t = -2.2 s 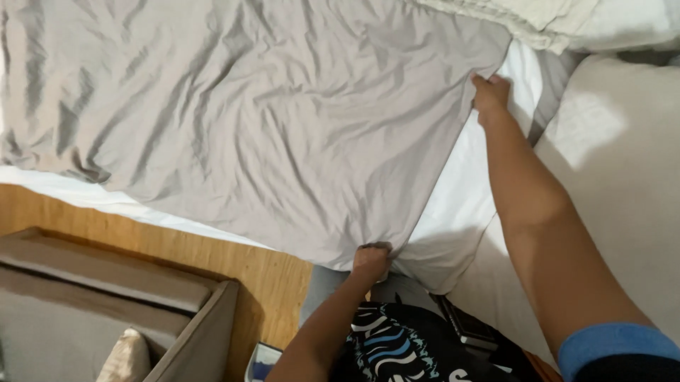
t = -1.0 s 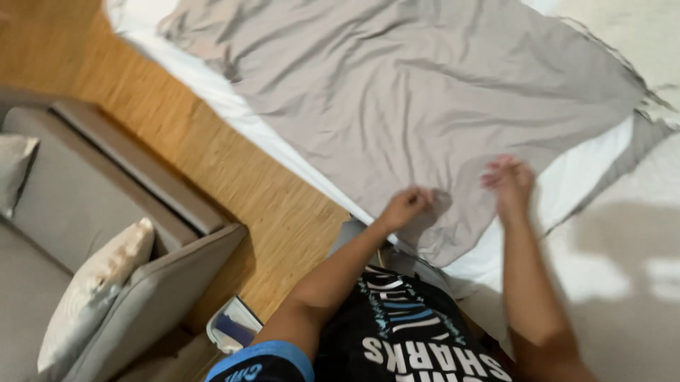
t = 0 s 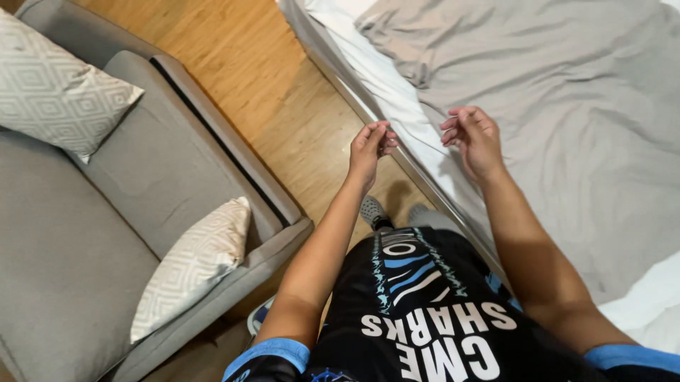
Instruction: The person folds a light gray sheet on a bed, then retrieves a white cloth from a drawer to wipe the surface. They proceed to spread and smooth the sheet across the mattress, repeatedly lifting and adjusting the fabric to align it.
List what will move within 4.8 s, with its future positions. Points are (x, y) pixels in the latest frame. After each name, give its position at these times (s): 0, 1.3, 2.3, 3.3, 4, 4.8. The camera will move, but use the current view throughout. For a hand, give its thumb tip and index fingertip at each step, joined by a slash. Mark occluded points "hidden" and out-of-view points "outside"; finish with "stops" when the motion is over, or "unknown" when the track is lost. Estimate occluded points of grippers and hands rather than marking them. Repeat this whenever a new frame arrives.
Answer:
light gray sheet: (563, 106) (563, 106) (563, 106) (563, 106) (426, 133) (451, 88)
white fitted bed sheet: (372, 69) (372, 69) outside outside outside outside
left hand: (383, 127)/(389, 123) outside outside outside outside (343, 5)/(349, 8)
right hand: (465, 112)/(455, 112) outside outside outside (378, 57)/(382, 60) (354, 30)/(364, 33)

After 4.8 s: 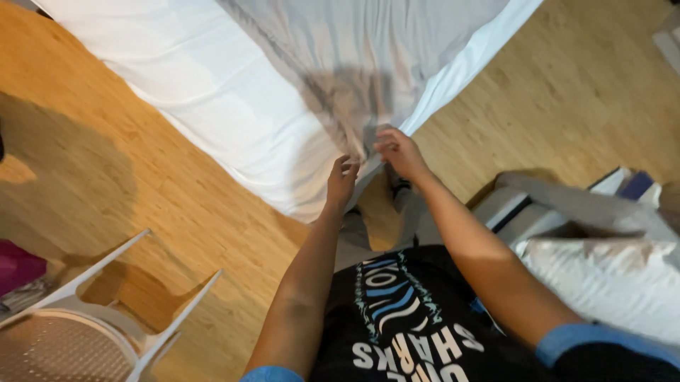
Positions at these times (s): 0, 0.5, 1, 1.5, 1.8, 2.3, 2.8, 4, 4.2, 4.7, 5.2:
light gray sheet: (367, 42) outside outside outside outside (405, 11) outside outside outside outside outside
left hand: (358, 165)/(348, 160) (474, 80)/(472, 72) outside outside outside outside outside outside (526, 20)/(522, 21) (476, 84)/(471, 83) (399, 112)/(380, 122)
right hand: (378, 150)/(380, 139) (531, 41)/(528, 38) outside outside outside outside outside outside outside outside (483, 19)/(485, 11)

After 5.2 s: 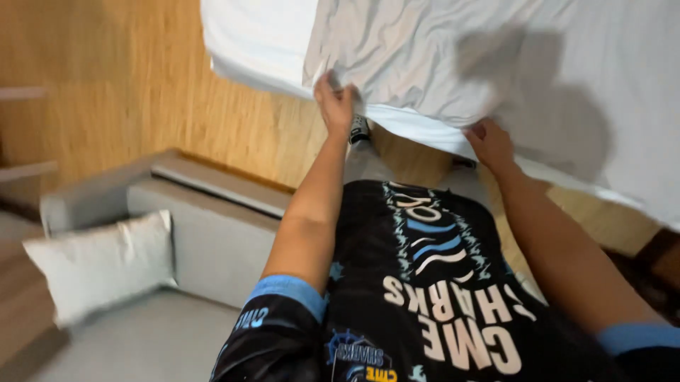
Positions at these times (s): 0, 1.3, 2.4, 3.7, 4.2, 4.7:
light gray sheet: (521, 69) (490, 94) (495, 76) outside outside outside
left hand: (349, 93)/(331, 78) (328, 67)/(332, 49) (296, 74)/(296, 76) outside outside outside
right hand: (464, 133)/(475, 132) (471, 143)/(485, 142) (459, 121)/(461, 126) outside outside outside

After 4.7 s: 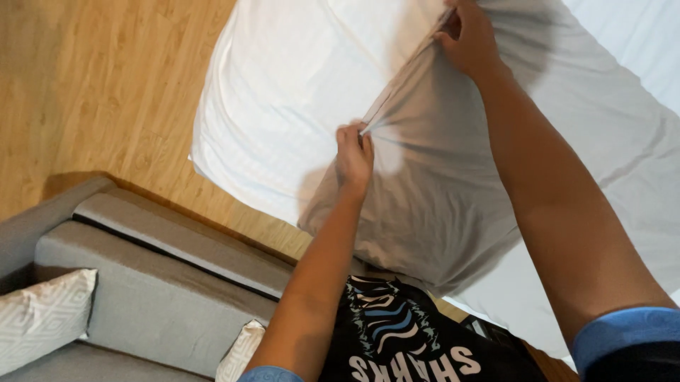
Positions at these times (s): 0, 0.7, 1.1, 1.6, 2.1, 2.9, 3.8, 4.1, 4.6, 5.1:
light gray sheet: (510, 170) (518, 168) (546, 228) stops
left hand: (366, 135)/(364, 124) (422, 127)/(415, 98) (418, 121)/(411, 109) (468, 260)/(477, 254) (486, 357)/(496, 354) outside outside outside outside (670, 331)/(663, 337)
right hand: (443, 30)/(452, 18) (497, 8)/outside (485, 112)/(478, 114) (519, 262)/(512, 254) (532, 372)/(529, 364) outside outside outside outside outside

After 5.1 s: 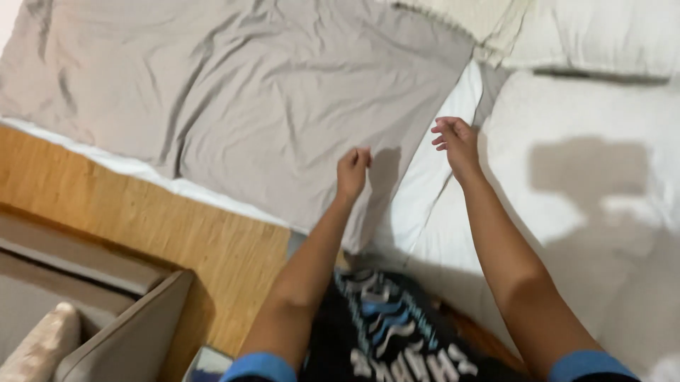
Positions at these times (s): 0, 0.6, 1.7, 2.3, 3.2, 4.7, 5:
light gray sheet: (228, 90) (255, 89) (242, 98) (249, 104) (247, 48) (244, 64) (234, 67)
left hand: (364, 149)/(369, 162) (391, 146)/(393, 140) (380, 199)/(382, 192) (381, 209)/(383, 200) (238, 50)/(241, 43) (238, 67)/(242, 60) (197, 76)/(203, 71)
right hand: (440, 124)/(438, 122) (427, 69)/(434, 44) (438, 93)/(444, 97) (414, 98)/(426, 83) (280, 29)/(291, 5) (275, 29)/(298, 17) (247, 69)/(248, 72)

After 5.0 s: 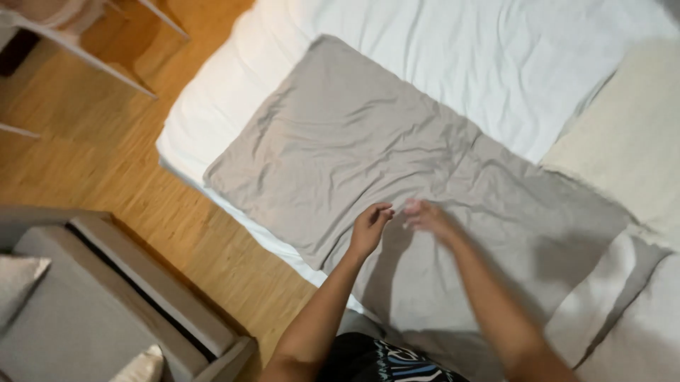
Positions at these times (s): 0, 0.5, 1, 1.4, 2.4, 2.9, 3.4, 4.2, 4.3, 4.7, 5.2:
left hand: (390, 210)/(394, 205) (402, 336)/(405, 325) outside outside outside outside outside outside outside outside outside
right hand: (418, 204)/(412, 202) (426, 320)/(410, 313) outside outside outside outside outside outside outside outside outside

